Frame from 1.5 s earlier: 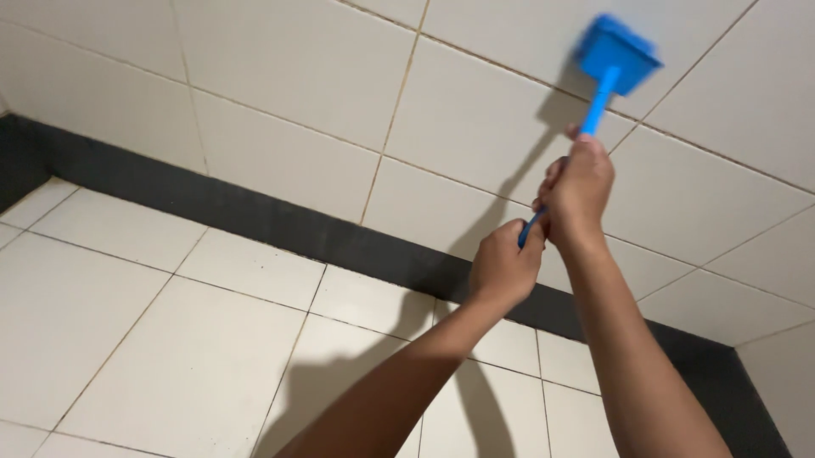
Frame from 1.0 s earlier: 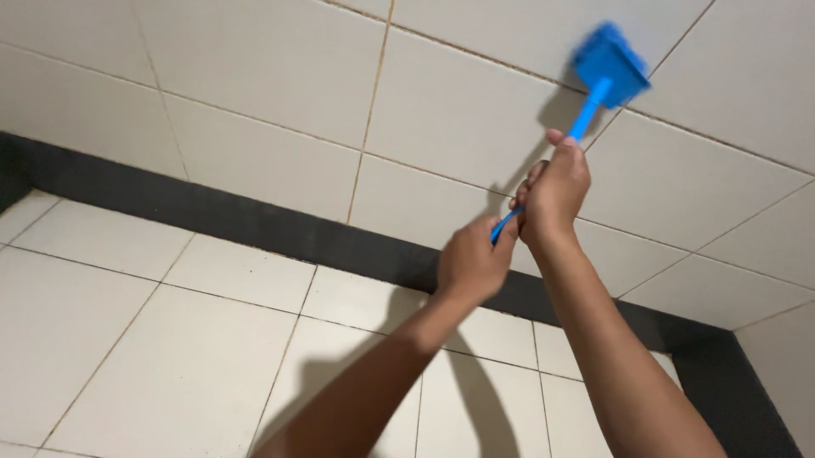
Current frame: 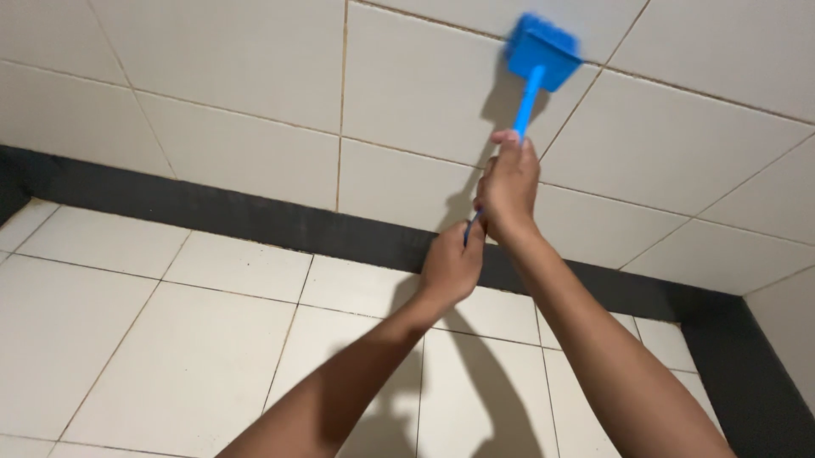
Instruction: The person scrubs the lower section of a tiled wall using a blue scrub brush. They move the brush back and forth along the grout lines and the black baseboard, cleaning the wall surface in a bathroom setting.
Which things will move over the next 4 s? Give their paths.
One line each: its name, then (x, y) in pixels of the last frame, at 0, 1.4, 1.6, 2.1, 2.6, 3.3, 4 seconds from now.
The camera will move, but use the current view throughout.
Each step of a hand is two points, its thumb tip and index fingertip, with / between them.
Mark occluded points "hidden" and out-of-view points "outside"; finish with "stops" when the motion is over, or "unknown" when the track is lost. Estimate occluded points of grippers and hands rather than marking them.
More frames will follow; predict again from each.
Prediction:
blue scrub brush: (525, 112) (468, 207) (483, 198) (480, 208) (480, 197) (498, 171) (494, 165)
left hand: (480, 219)/(477, 245) (460, 274)/(459, 318) (466, 270)/(460, 313) (465, 279)/(455, 324) (465, 270)/(455, 315) (477, 255)/(471, 294) (468, 245)/(469, 288)
right hand: (513, 134)/(494, 141) (458, 214)/(448, 226) (472, 206)/(465, 215) (465, 217)/(458, 225) (464, 206)/(457, 216) (481, 182)/(474, 191) (482, 172)/(470, 177)

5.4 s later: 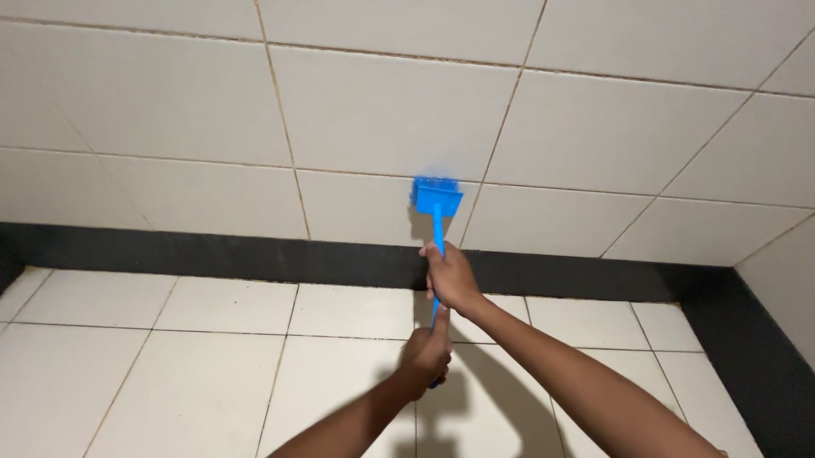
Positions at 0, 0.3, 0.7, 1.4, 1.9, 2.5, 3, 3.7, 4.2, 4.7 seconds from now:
blue scrub brush: (439, 238) (462, 207) (445, 226) (572, 298) (575, 295) (541, 287) (549, 289) (579, 236) (552, 279) (559, 261)
left hand: (442, 303)/(443, 351) (452, 286)/(449, 332) (461, 303)/(466, 345) (652, 364)/(684, 422) (612, 360)/(634, 415) (559, 330)/(569, 370) (552, 338)/(565, 380) (572, 316)/(580, 347) (577, 341)/(589, 379) (573, 327)/(577, 364)
right hand: (431, 243)/(424, 256) (452, 215)/(439, 223) (433, 235)/(430, 250) (567, 319)/(583, 308) (565, 306)/(565, 306) (521, 297)/(524, 304) (535, 297)/(533, 296) (582, 248)/(572, 243) (548, 281)/(539, 291) (553, 267)/(547, 275)

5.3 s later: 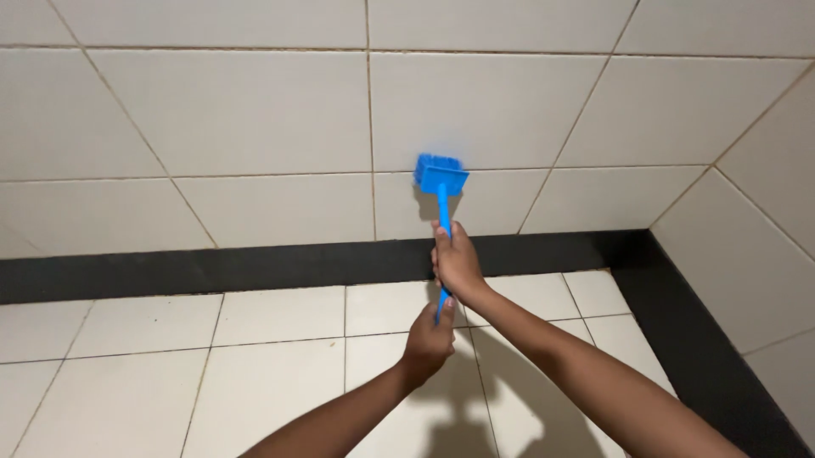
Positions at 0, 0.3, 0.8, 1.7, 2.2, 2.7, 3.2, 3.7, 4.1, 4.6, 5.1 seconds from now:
blue scrub brush: (444, 219) (432, 268) (446, 234) (443, 255) (483, 233) (492, 232) (481, 234) (515, 235) (418, 247) (464, 245) (511, 245)
left hand: (448, 305)/(451, 323) (449, 323)/(461, 353) (457, 313)/(461, 339) (454, 329)/(452, 360) (449, 304)/(435, 320) (452, 296)/(434, 299) (435, 302)/(422, 299) (466, 306)/(455, 301) (372, 319)/(360, 317) (417, 307)/(403, 307) (459, 302)/(450, 296)
right hand: (439, 228)/(431, 227) (425, 272)/(424, 281) (440, 241)/(437, 243) (432, 262)/(431, 271) (471, 234)/(465, 238) (474, 232)/(472, 236) (462, 236)/(459, 237) (497, 237)/(493, 240) (402, 252)/(399, 256) (446, 248)/(443, 256) (493, 246)/(492, 254)

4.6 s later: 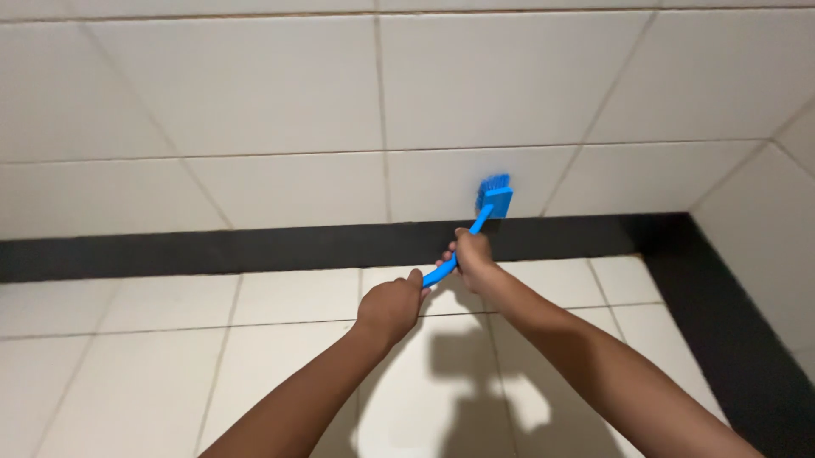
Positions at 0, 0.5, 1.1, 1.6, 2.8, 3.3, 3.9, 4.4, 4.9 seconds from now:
blue scrub brush: (476, 226) (527, 228) (415, 246) (527, 238) (426, 214) (435, 167) (453, 163) (462, 176) (461, 209)
left hand: (426, 290)/(411, 289) (470, 285)/(460, 280) (352, 300)/(345, 299) (460, 288)/(462, 278) (437, 291)/(448, 317) (440, 262)/(444, 285) (451, 258)/(454, 282) (458, 268)/(457, 289) (461, 291)/(465, 315)
right hand: (458, 230)/(455, 238) (508, 228)/(507, 237) (395, 251)/(393, 259) (506, 237)/(506, 246) (414, 215)/(414, 223) (425, 177)/(418, 176) (443, 170)/(434, 169) (452, 186)/(444, 186) (450, 216)/(448, 225)

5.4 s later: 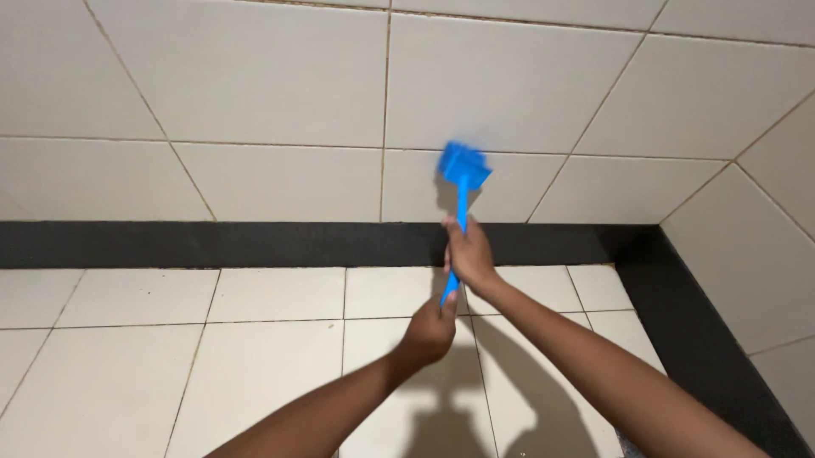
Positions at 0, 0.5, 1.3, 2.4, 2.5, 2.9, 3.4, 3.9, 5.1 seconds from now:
blue scrub brush: (462, 211) (491, 185) (481, 213) (505, 184) (476, 195) (434, 135) (426, 117) (472, 111) (533, 115)
left hand: (454, 297)/(451, 318) (468, 269)/(460, 290) (476, 291)/(468, 313) (475, 271)/(465, 285) (465, 285)/(457, 300) (435, 241)/(441, 270) (422, 226)/(427, 249) (445, 219)/(443, 232) (486, 221)/(479, 230)
right hand: (450, 219)/(444, 225) (479, 191)/(469, 194) (469, 219)/(462, 227) (491, 186)/(484, 192) (462, 203)/(456, 206) (427, 146)/(416, 145) (420, 136)/(401, 134) (469, 130)/(443, 144) (527, 135)/(498, 154)

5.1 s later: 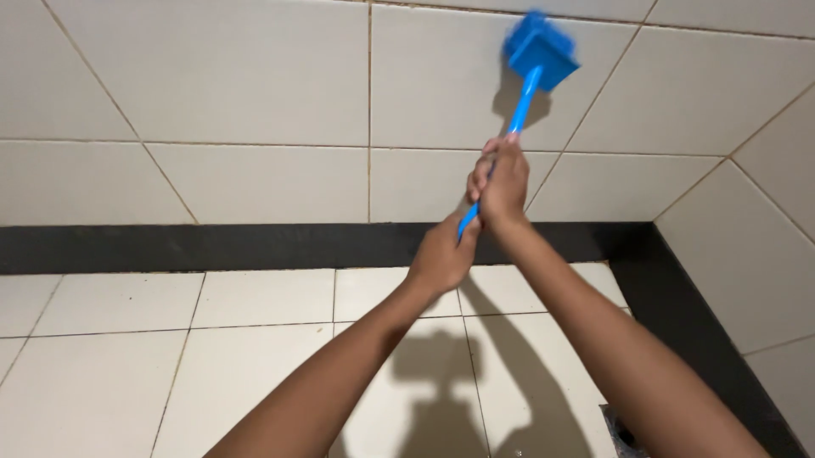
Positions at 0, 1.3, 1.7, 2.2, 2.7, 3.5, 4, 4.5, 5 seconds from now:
blue scrub brush: (521, 114) (513, 191) (449, 202) (430, 218) (443, 238) (451, 257) (456, 258) (476, 257) (469, 199)
left hand: (476, 222)/(469, 231) (470, 267)/(455, 284) (409, 274)/(394, 291) (415, 299)/(401, 324) (479, 316)/(492, 339) (472, 312)/(470, 330) (461, 299)/(465, 333) (483, 296)/(501, 330) (473, 282)/(485, 295)
right hand: (515, 134)/(486, 154) (515, 200)/(484, 217) (448, 210)/(421, 227) (426, 228)/(409, 251) (431, 243)/(441, 248) (445, 267)/(448, 271) (447, 265)/(447, 268) (467, 262)/(465, 271) (458, 217)/(457, 204)

